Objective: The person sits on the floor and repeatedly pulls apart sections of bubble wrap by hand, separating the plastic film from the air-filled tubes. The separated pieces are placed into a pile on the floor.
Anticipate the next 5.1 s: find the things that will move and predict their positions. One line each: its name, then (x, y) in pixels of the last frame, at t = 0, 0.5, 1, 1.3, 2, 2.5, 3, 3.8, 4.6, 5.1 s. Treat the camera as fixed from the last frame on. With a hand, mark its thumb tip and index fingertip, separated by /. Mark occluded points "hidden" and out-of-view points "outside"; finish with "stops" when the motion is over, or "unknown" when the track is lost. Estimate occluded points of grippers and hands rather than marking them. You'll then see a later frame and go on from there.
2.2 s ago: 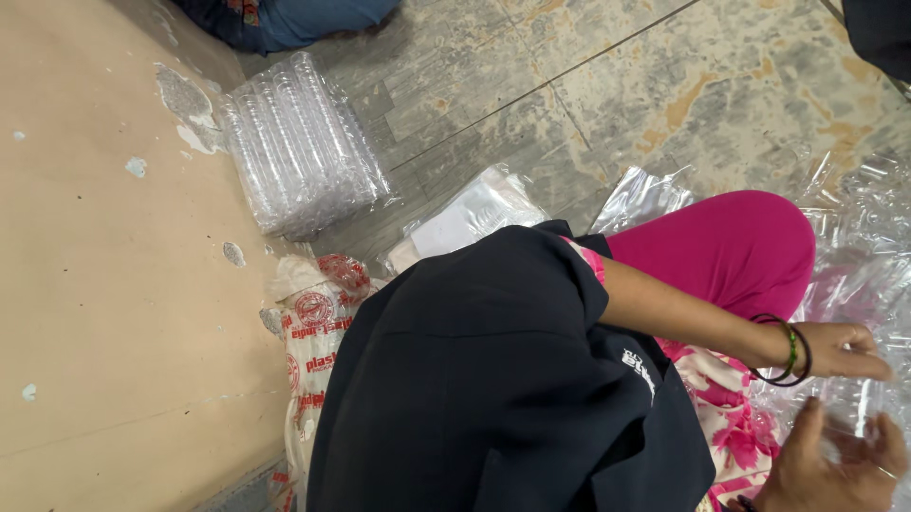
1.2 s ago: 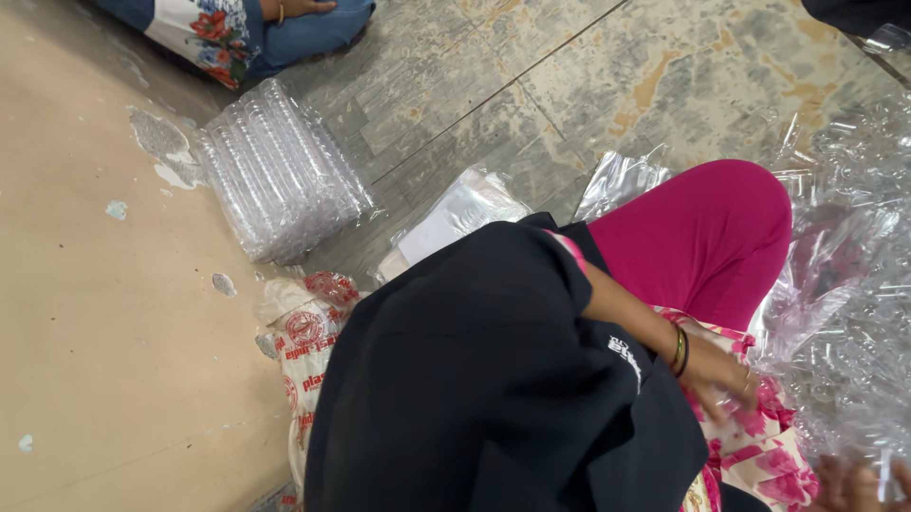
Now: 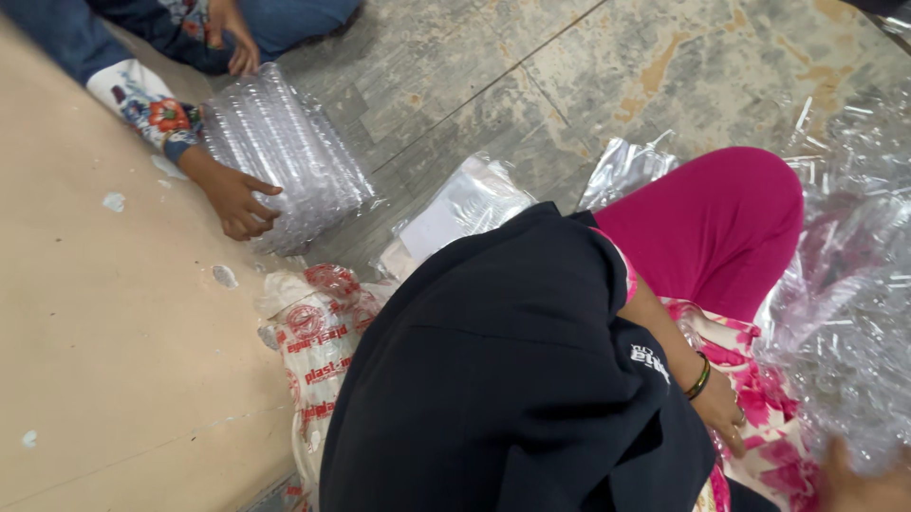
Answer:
long stack of clear plastic caps: (731, 408) (715, 413) (715, 413) (715, 413) (715, 413) (689, 391) (737, 436) (790, 447) (789, 456) (805, 465)
left hand: (777, 489)/(828, 471) (819, 461)/(837, 440) outside/(910, 422) outside/(904, 386) outside (643, 414)/(694, 420) (667, 411)/(724, 422) (703, 345)/(714, 349) (753, 342)/(718, 370) (762, 355)/(757, 364)
right hand: (812, 427)/(868, 430) (854, 458)/(882, 459) (822, 429)/(866, 429) (847, 455)/(902, 468) (820, 442)/(857, 443) (781, 496)/outside (706, 461)/(735, 462) (805, 506)/outside (754, 450)/outside (726, 421)/outside

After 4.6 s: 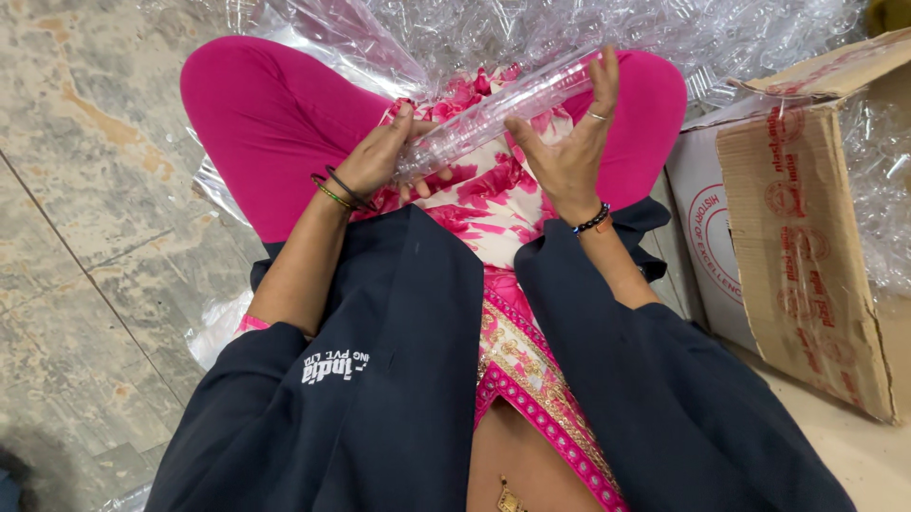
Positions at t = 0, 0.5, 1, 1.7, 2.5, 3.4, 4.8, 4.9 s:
long stack of clear plastic caps: (498, 111) (503, 103) (468, 161) (468, 148) stops
clear plastic bag: hidden hidden (346, 37) outside (362, 16) (529, 106) (520, 46) (514, 58)
left hand: (401, 104)/(444, 127) (405, 107)/(433, 98) (456, 158)/(444, 128) (385, 14)/outside (466, 15)/(442, 8) (316, 56)/(424, 52) (402, 63)/(403, 55) (426, 68)/(427, 62)
right hand: (512, 122)/(598, 65) (484, 140)/(586, 66) (511, 188)/(526, 134) (501, 125)/(513, 80) (438, 72)/outside outside (637, 21)/outside (581, 44)/outside

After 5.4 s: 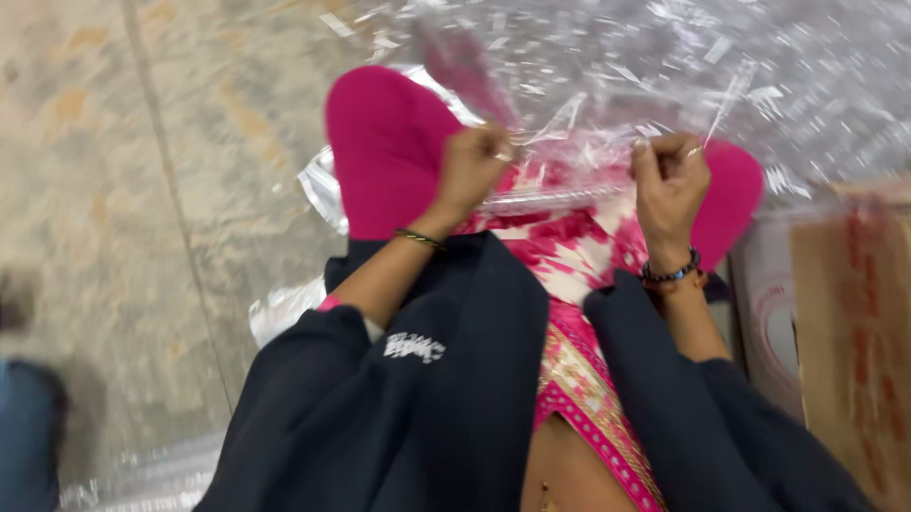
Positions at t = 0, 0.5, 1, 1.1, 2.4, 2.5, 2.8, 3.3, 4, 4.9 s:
long stack of clear plastic caps: (555, 199) (555, 199) (555, 199) (555, 199) (548, 163) (543, 133) (524, 15) (656, 57) (658, 51) outside
clear plastic bag: (576, 154) (627, 144) (633, 125) (654, 158) (529, 154) (530, 113) (559, 33) (598, 56) (631, 49) (609, 38)
left hand: (518, 144)/(510, 145) (501, 143)/(514, 119) (624, 157)/(682, 115) (661, 261)/(746, 246) (493, 203)/(487, 164) (509, 186)/(498, 151) (560, 123)/(557, 98) (540, 105)/(542, 114) (551, 110)/(583, 35) (579, 253)/(640, 247)
right hand: (637, 148)/(643, 149) (743, 134)/(753, 128) (576, 109)/(593, 75) (551, 86)/(569, 45) (586, 159)/(614, 135) (592, 138)/(635, 103) (546, 158)/(576, 109) (606, 151)/(647, 118) (617, 145)/(663, 120) (618, 76)/(636, 33)

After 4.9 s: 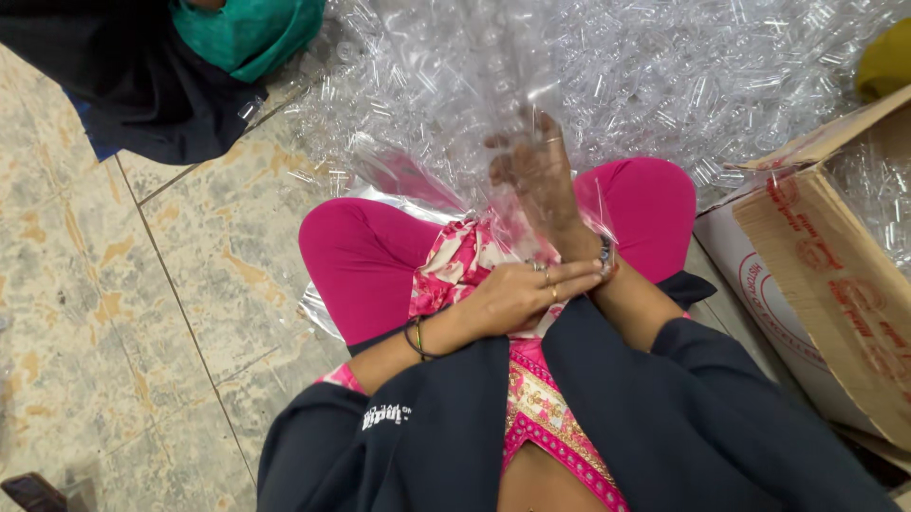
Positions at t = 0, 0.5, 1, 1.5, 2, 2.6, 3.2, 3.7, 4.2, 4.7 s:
long stack of clear plastic caps: (505, 78) (503, 85) (544, 94) (578, 72) (492, 241) (501, 235) (493, 242) stops
clear plastic bag: (491, 128) (482, 131) (503, 120) (523, 115) (503, 248) (497, 249) (486, 256) stops
short stack of clear plastic caps: hidden hidden hidden hidden hidden hidden hidden (484, 91) (549, 175) (545, 174)
left hand: (552, 298)/(596, 277) (476, 180)/(458, 129) (461, 202)/(475, 208) (534, 229)/(520, 244) (558, 331)/(547, 321) (525, 283)/(520, 276) (489, 22)/outside (487, 67)/(483, 54) (544, 208)/(547, 158) (525, 177)/(536, 159)
right hand: (516, 148)/(523, 110) (532, 160)/(521, 121) (533, 169)/(563, 137) (555, 161)/(587, 132) (547, 295)/(551, 241) (537, 137)/(536, 109) (551, 158)/(539, 143) (592, 142)/(603, 123) (547, 191)/(553, 138) (549, 195)/(576, 160)

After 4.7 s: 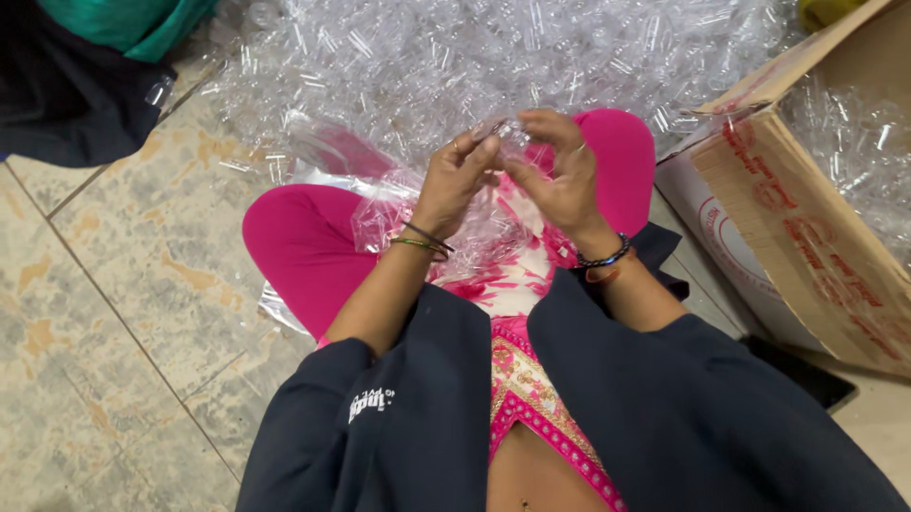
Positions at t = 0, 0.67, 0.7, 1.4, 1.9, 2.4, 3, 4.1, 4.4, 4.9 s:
short stack of clear plastic caps: (505, 139) (470, 156) (472, 152) (455, 159) (406, 146) (451, 161) (463, 164) (451, 178) (452, 190) (451, 202)
left hand: (484, 144)/(493, 123) (443, 156)/(446, 145) (443, 156)/(445, 145) (430, 139)/(450, 145) (427, 147)/(423, 127) (462, 187)/(433, 155) (451, 178)/(458, 157) (440, 192)/(442, 175) (437, 187)/(445, 167) (459, 203)/(439, 171)
right hand: (511, 163)/(536, 122) (473, 180)/(497, 144) (472, 179)/(496, 145) (461, 164)/(479, 130) (484, 160)/(487, 130) (453, 166)/(448, 141) (471, 178)/(470, 161) (464, 195)/(474, 156) (471, 197)/(457, 187) (473, 233)/(468, 200)

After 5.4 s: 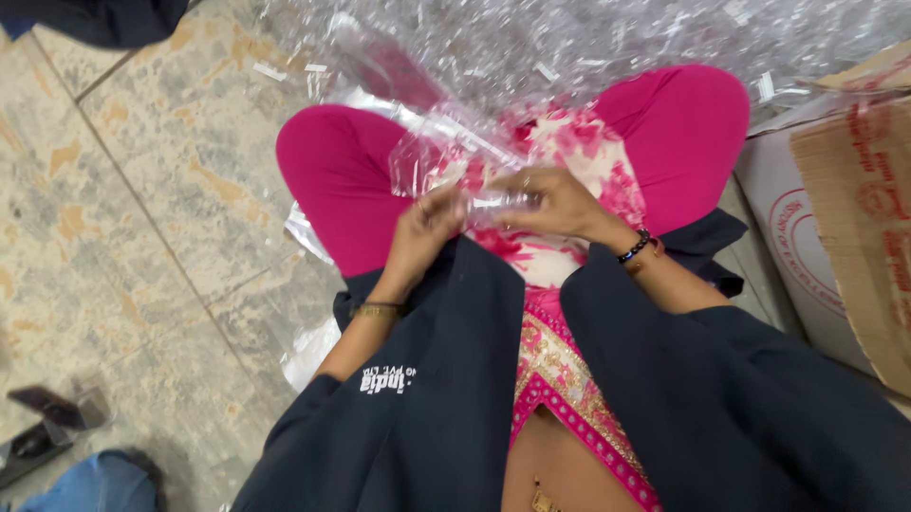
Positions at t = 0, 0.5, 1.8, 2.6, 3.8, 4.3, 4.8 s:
short stack of clear plastic caps: (495, 203) (499, 149) (450, 133) (496, 89) (499, 115) (524, 93) (459, 102)
left hand: (463, 213)/(459, 189) (474, 149)/(496, 111) (476, 148)/(456, 97) (519, 101)/(494, 57) (502, 125)/(502, 104) (503, 88)/(512, 76) (478, 87)/(476, 71)
right hand: (500, 222)/(494, 185) (528, 166)/(512, 135) (528, 109)/(536, 54) (542, 112)/(550, 69) (528, 100)/(543, 56) (527, 107)/(555, 69) (497, 144)/(525, 106)

